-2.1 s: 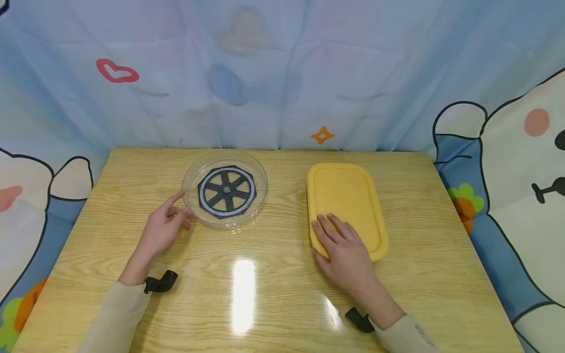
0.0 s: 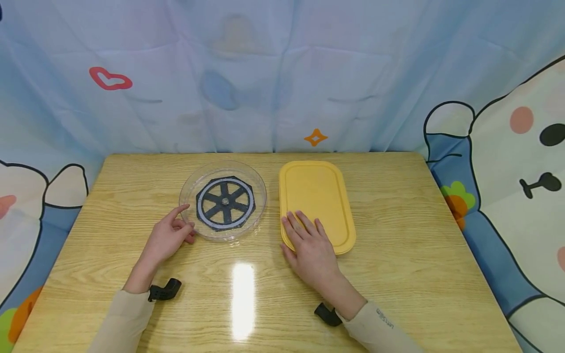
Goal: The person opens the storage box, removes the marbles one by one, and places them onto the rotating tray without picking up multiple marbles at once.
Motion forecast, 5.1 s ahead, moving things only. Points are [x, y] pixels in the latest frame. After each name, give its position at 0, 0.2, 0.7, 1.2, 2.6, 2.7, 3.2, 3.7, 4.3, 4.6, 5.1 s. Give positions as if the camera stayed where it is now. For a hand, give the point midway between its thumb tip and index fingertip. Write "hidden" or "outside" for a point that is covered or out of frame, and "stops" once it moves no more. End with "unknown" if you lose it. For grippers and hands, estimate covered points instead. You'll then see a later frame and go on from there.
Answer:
yellow box lid: [316, 207] [316, 207] [323, 198] [355, 178] [390, 214] stops
right hand: [298, 230] [298, 229] [314, 214] [381, 196] [441, 225] [441, 226] [442, 223] [408, 193] [331, 180] [312, 188] [306, 203]

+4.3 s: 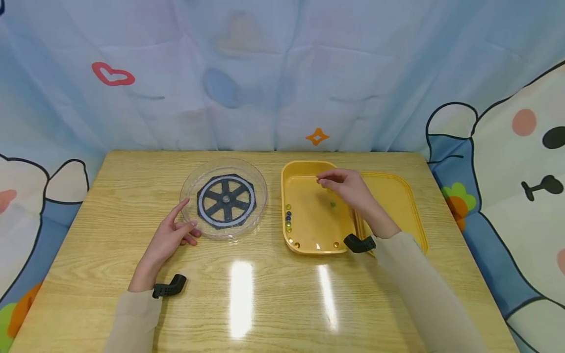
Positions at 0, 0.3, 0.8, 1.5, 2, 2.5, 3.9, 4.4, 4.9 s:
green glass marble: [288, 207] [288, 207] [288, 207] [287, 206] [292, 207] [296, 197] [247, 189] [239, 194] hidden
right hand: [333, 179] [313, 188] [307, 203] [301, 204] [307, 206] [311, 196] [263, 187] [257, 191] [268, 182]

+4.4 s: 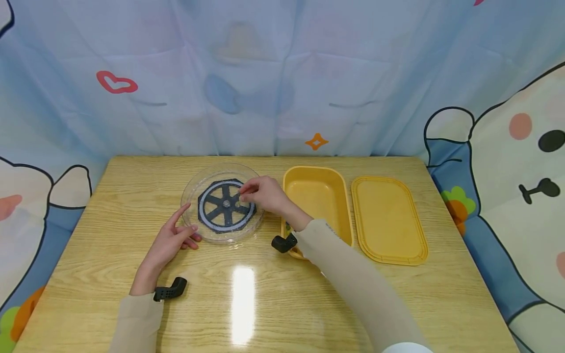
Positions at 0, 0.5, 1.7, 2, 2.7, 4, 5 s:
green glass marble: [239, 198] hidden [187, 215] stops
blue glass marble: [288, 217] [288, 217] [288, 217] [288, 217] [289, 218] [285, 189] [242, 199]
right hand: [257, 195] [268, 186] [304, 212] [305, 214] [303, 217] [299, 189] [260, 199]

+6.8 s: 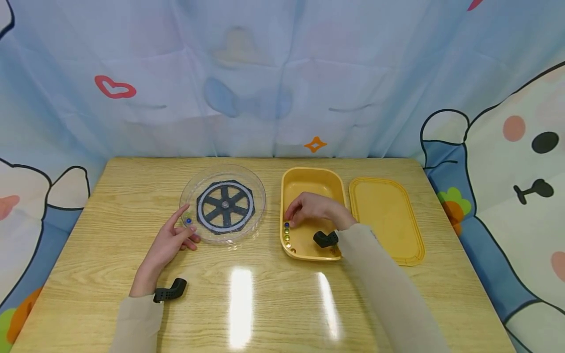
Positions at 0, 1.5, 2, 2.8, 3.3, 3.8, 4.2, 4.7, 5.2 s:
blue glass marble: [287, 225] [291, 200] [279, 186] [243, 195] [233, 206] [193, 224] stops
right hand: [303, 221] [306, 200] [293, 186] [262, 196] [251, 204] [267, 198] [295, 204] [304, 226] [303, 230]

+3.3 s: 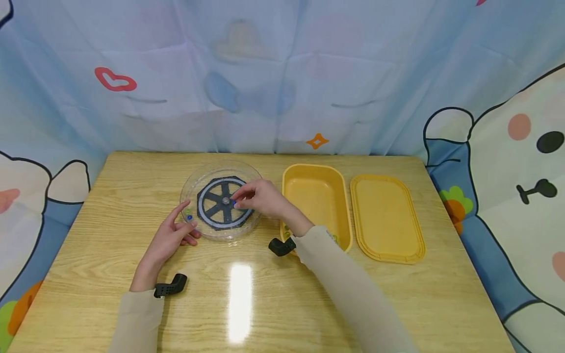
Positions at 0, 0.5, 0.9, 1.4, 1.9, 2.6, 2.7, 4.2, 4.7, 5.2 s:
blue glass marble: [234, 203] [192, 220] stops
green glass marble: [287, 228] [287, 228] [287, 228] [287, 228] [287, 229] [288, 230] [288, 230] [278, 198] [254, 207] [245, 210]
right hand: [252, 201] [268, 195] [296, 201] [304, 223] [304, 227] [305, 228] [304, 229] [294, 197] [270, 204] [261, 207]

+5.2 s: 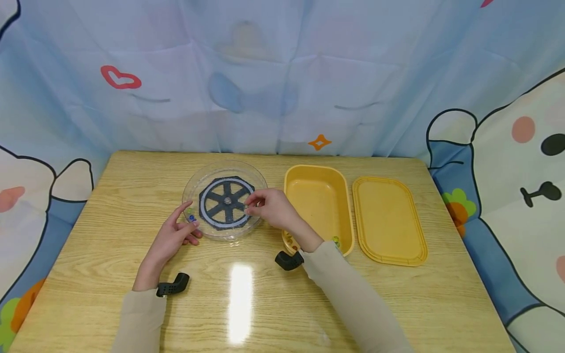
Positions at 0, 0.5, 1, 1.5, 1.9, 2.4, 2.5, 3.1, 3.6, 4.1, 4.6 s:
yellow glass marble: [289, 236] [289, 236] [289, 236] [289, 236] [289, 236] [289, 233] [289, 233] [294, 219] [289, 205] [266, 203] [242, 208]
right hand: [263, 207] [273, 200] [305, 197] [307, 227] [306, 234] [306, 232] [305, 231] [308, 217] [303, 205] [282, 202] [259, 208]

